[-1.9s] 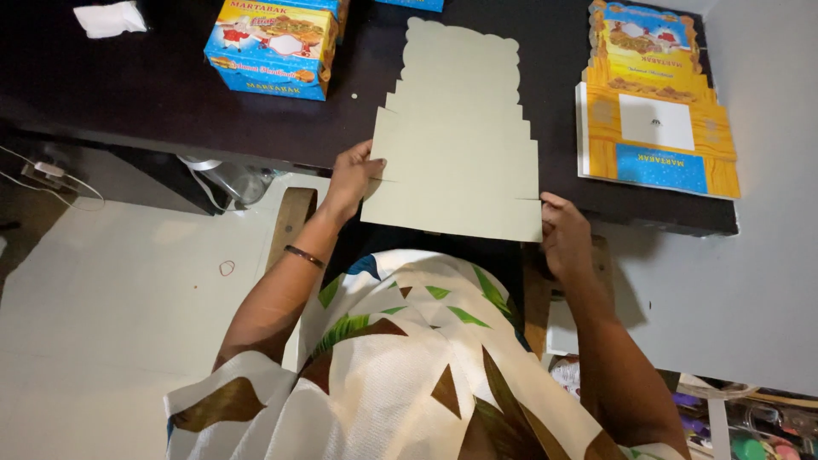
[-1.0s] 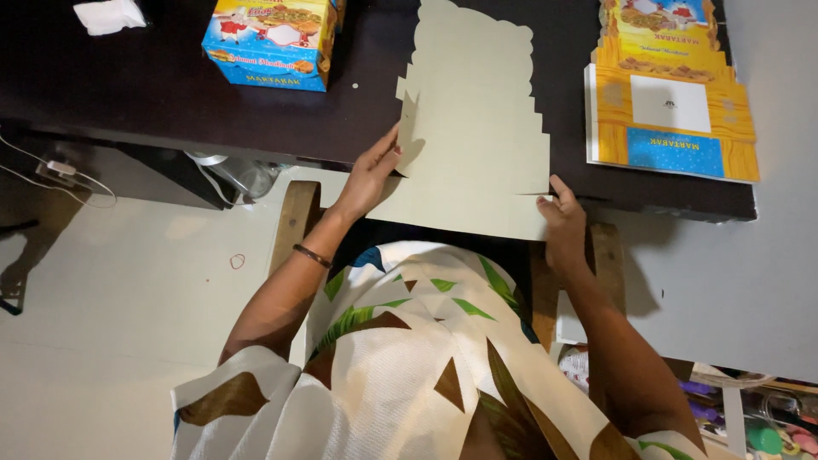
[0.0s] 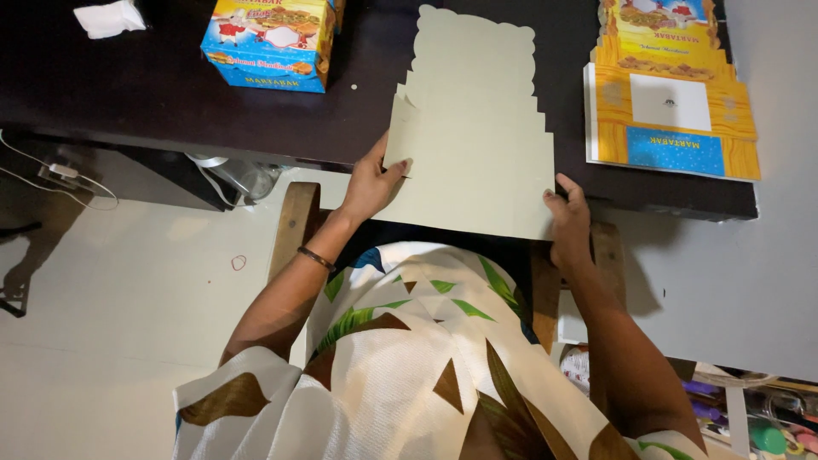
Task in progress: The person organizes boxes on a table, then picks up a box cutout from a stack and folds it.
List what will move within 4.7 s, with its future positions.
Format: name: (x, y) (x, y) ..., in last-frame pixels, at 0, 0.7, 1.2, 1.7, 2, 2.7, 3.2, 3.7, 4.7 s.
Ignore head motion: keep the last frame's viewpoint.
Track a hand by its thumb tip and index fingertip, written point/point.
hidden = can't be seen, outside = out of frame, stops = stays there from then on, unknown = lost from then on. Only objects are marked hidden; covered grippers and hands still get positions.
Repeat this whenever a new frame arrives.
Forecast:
martabak box cutout with plain cardboard back: (472, 132) (472, 129) (471, 124) (474, 120) (473, 119) (471, 114) (472, 112) stops
left hand: (407, 160)/(399, 123) (419, 175)/(400, 127) (432, 179)/(413, 139) (428, 178)/(420, 131) (427, 177)/(428, 132) (430, 174)/(436, 138) (440, 167)/(437, 135) (437, 138)/(439, 127) (430, 145)/(434, 103)
right hand: (548, 191)/(559, 174) (535, 190)/(543, 194) (521, 189)/(540, 167) (511, 187)/(531, 153) (505, 185)/(520, 150) (489, 182)/(509, 148) (482, 178)/(504, 146) (499, 156)/(502, 141) (500, 161)/(501, 122)

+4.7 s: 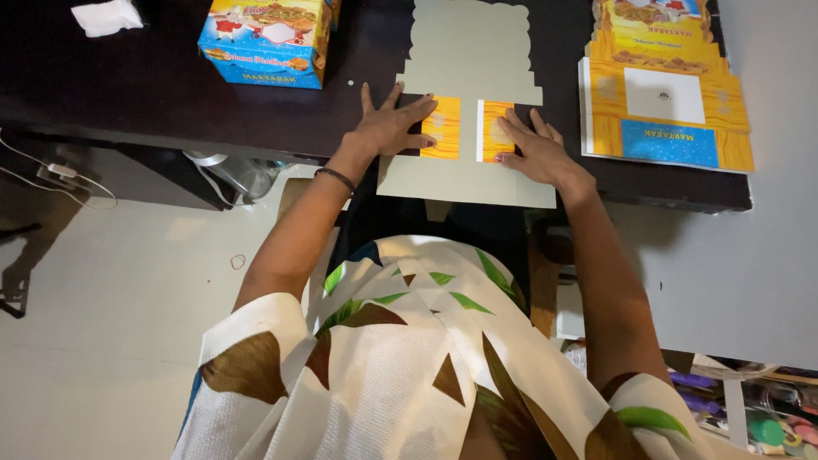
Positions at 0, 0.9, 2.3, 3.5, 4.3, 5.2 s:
left hand: (430, 141)/(434, 100) (433, 132)/(437, 112) (405, 171)/(406, 154) (405, 120)/(389, 132) (451, 157)/(475, 127) (478, 172)/(487, 143)
right hand: (500, 157)/(501, 118) (507, 149)/(530, 104) (516, 191)/(509, 166) (539, 134)/(558, 142) (539, 134)/(552, 129) (516, 139)/(529, 109)

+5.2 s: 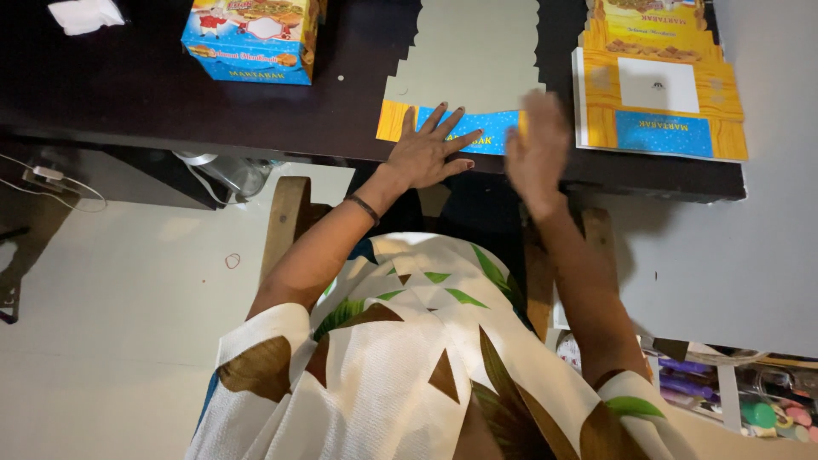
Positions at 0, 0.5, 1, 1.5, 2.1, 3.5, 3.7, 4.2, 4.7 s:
martabak box cutout with plain cardboard back: (472, 86) (471, 91) (472, 88) (473, 90) (476, 94) (459, 94) (457, 95) (459, 93) (451, 70)
left hand: (472, 163)/(482, 133) (470, 168)/(473, 134) (436, 162)/(425, 112) (418, 157)/(395, 111) (387, 123)/(383, 99) (396, 147)/(392, 103) (416, 165)/(416, 131) (440, 159)/(429, 124) (448, 130)/(428, 105)
right hand: (510, 128)/(523, 97) (465, 159)/(489, 124) (472, 164)/(501, 126) (508, 180)/(542, 139) (575, 156)/(575, 137) (534, 175)/(535, 139) (504, 187)/(508, 144) (471, 187)/(481, 162) (470, 153)/(475, 123)

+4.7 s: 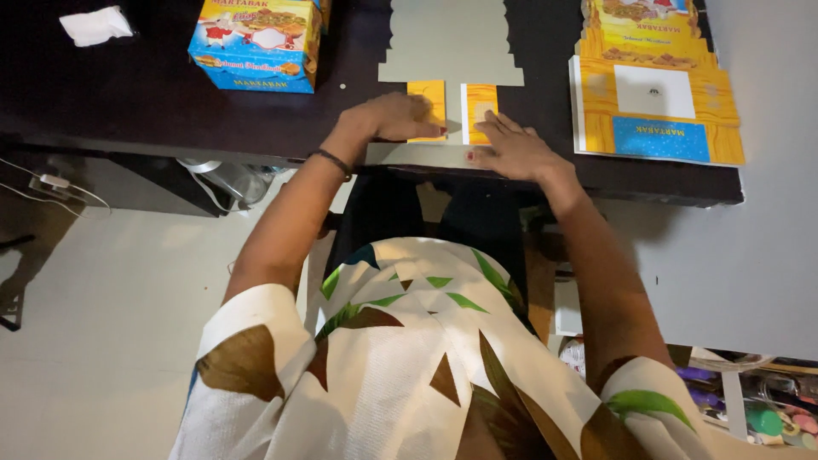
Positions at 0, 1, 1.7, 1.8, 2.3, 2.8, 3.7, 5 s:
martabak box cutout with plain cardboard back: (451, 77) (443, 113) (450, 115) (452, 120) (446, 119) stops
left hand: (449, 134)/(430, 111) (413, 151)/(422, 133) (376, 80)/(372, 77) (378, 77)/(374, 80) (384, 85)/(385, 75) (400, 107)/(389, 79) (426, 124)/(407, 94) (430, 130)/(410, 100)
right hand: (470, 157)/(476, 128) (475, 175)/(476, 157) (526, 87)/(530, 89) (527, 89)/(533, 92) (519, 95)/(509, 94) (506, 104)/(508, 95) (489, 120)/(487, 99) (476, 122)/(471, 106)

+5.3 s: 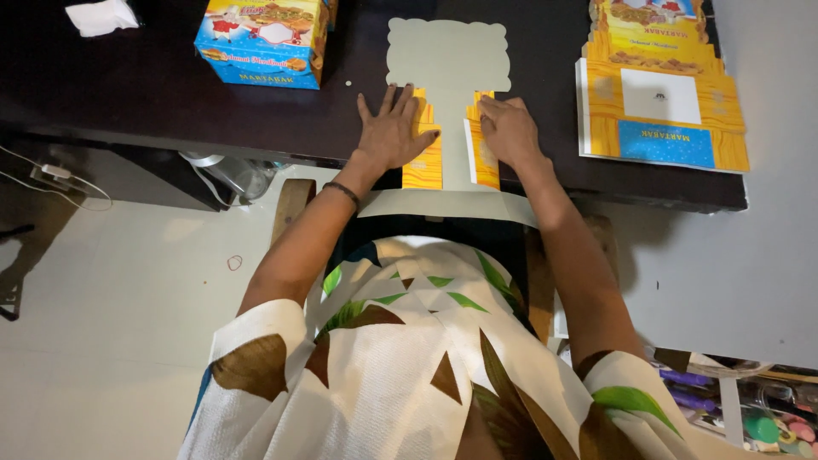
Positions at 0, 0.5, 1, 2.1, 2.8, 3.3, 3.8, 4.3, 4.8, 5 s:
martabak box cutout with plain cardboard back: (451, 123) (450, 124) (453, 132) (452, 153) (451, 154) (451, 154) (453, 158) (449, 170) stops
left hand: (438, 131)/(417, 102) (439, 128)/(415, 93) (394, 64)/(389, 72) (387, 52)/(386, 78) (391, 48)/(392, 74) (390, 39)/(389, 68) (391, 60)/(391, 68) (406, 84)/(404, 80) (402, 82)/(406, 74) (405, 84)/(414, 73)
right hand: (483, 119)/(478, 104) (486, 116)/(475, 102) (531, 79)/(523, 71) (525, 75)/(524, 83) (514, 75)/(513, 83) (539, 74)/(532, 80) (539, 79)/(525, 85) (501, 95)/(519, 98) (504, 98)/(511, 93) (507, 94)/(508, 81)

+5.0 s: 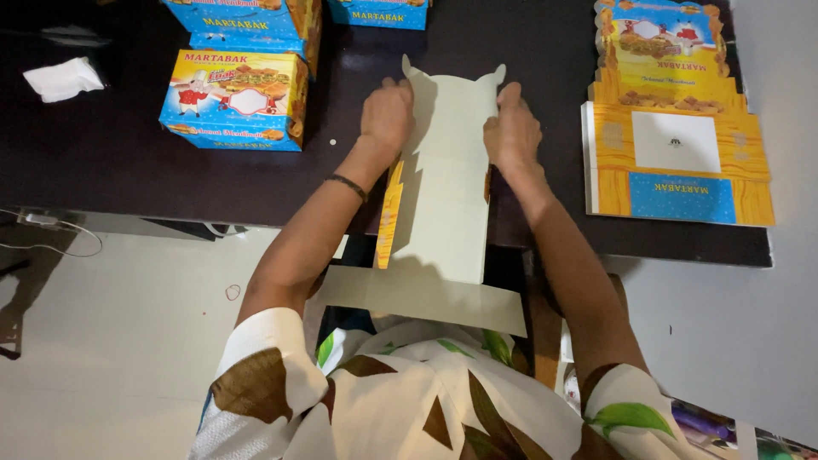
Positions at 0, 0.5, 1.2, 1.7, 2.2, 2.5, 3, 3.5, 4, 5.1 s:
martabak box cutout with plain cardboard back: (438, 195) (437, 192) (439, 194) (441, 197) (443, 200) (446, 200) (444, 205) (446, 210) (445, 209) (434, 212)
left hand: (394, 107)/(403, 96) (418, 115)/(404, 101) (400, 130)/(410, 107) (405, 138)/(413, 109) (407, 143)/(416, 111) (415, 139)/(418, 109) (416, 145)/(421, 112) (479, 171)/(489, 148) (477, 162)/(483, 138) (470, 144)/(488, 122)
right hand: (500, 119)/(502, 106) (484, 113)/(487, 106) (494, 135)/(483, 110) (498, 143)/(493, 97) (500, 145)/(495, 106) (518, 146)/(509, 113) (497, 162)/(499, 127) (504, 170)/(504, 138) (491, 168)/(490, 132) (479, 171)/(473, 142)

